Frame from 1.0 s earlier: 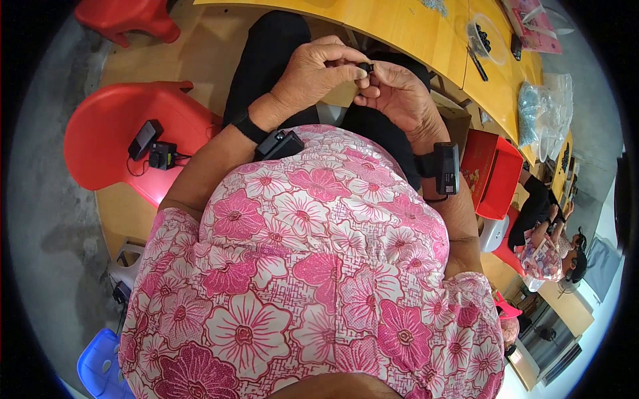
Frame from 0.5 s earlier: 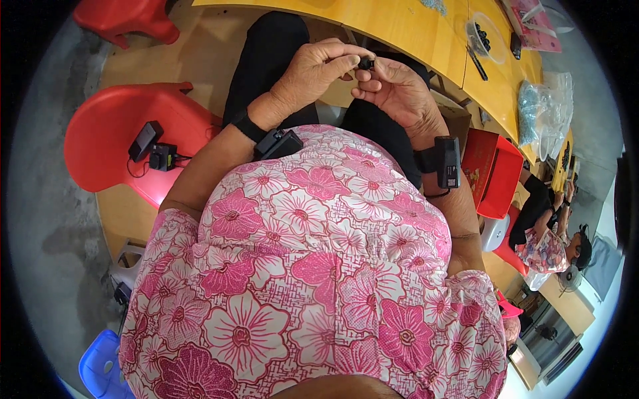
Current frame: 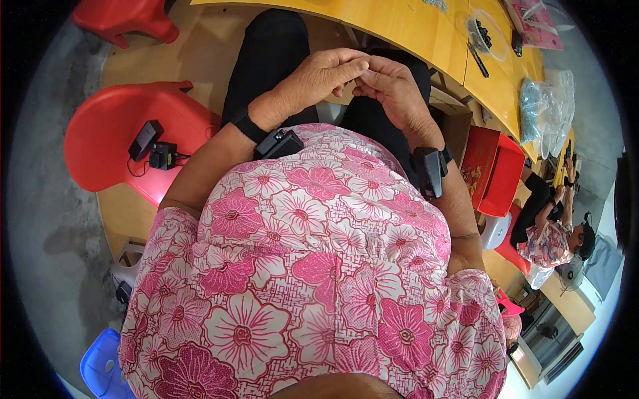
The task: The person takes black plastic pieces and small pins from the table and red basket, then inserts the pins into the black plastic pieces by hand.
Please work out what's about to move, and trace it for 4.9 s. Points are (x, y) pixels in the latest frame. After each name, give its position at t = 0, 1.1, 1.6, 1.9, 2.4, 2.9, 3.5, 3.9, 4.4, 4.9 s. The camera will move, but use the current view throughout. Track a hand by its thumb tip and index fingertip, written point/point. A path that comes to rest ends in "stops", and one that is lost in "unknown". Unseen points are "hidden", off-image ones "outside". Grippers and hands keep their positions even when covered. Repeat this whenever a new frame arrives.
small black plastic piece: hidden (367, 61) (365, 64) (366, 65) hidden hidden (448, 50) hidden hidden hidden
left hand: (365, 67)/(368, 63) (361, 63)/(369, 56) (358, 67)/(364, 58) (360, 67)/(366, 58) (349, 78)/(351, 74) (339, 74)/(340, 72) (314, 69)/(328, 69) (316, 69)/(326, 64) (324, 66)/(336, 60) (324, 59)/(334, 57)
right hand: (361, 68)/(348, 67) (381, 58)/(366, 64) (381, 62)/(364, 68) (377, 63)/(363, 67) (347, 80)/(338, 79) (338, 77)/(329, 75) (464, 53)/(443, 46) (496, 35)/(499, 35) outside outside

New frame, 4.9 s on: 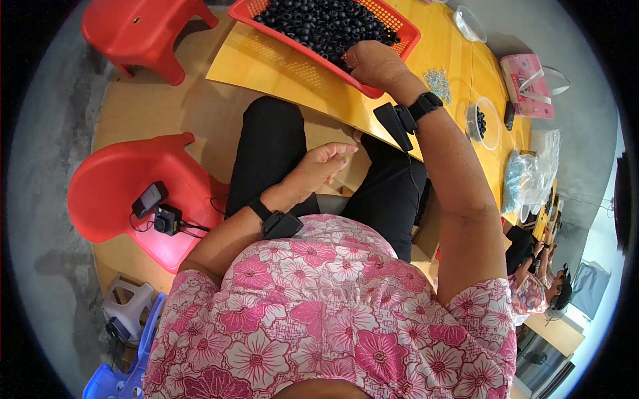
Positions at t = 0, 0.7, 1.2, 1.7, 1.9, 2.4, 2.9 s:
left hand: (347, 158)/(354, 152) (364, 138)/(373, 132) (382, 138)/(388, 140) (372, 135)/(376, 135) stops
right hand: (356, 70)/(354, 64) (385, 142)/(383, 128) (388, 149)/(389, 134) (410, 51)/(405, 47) (401, 45)/(393, 39) (391, 46)/(387, 43) (388, 45)/(381, 41)

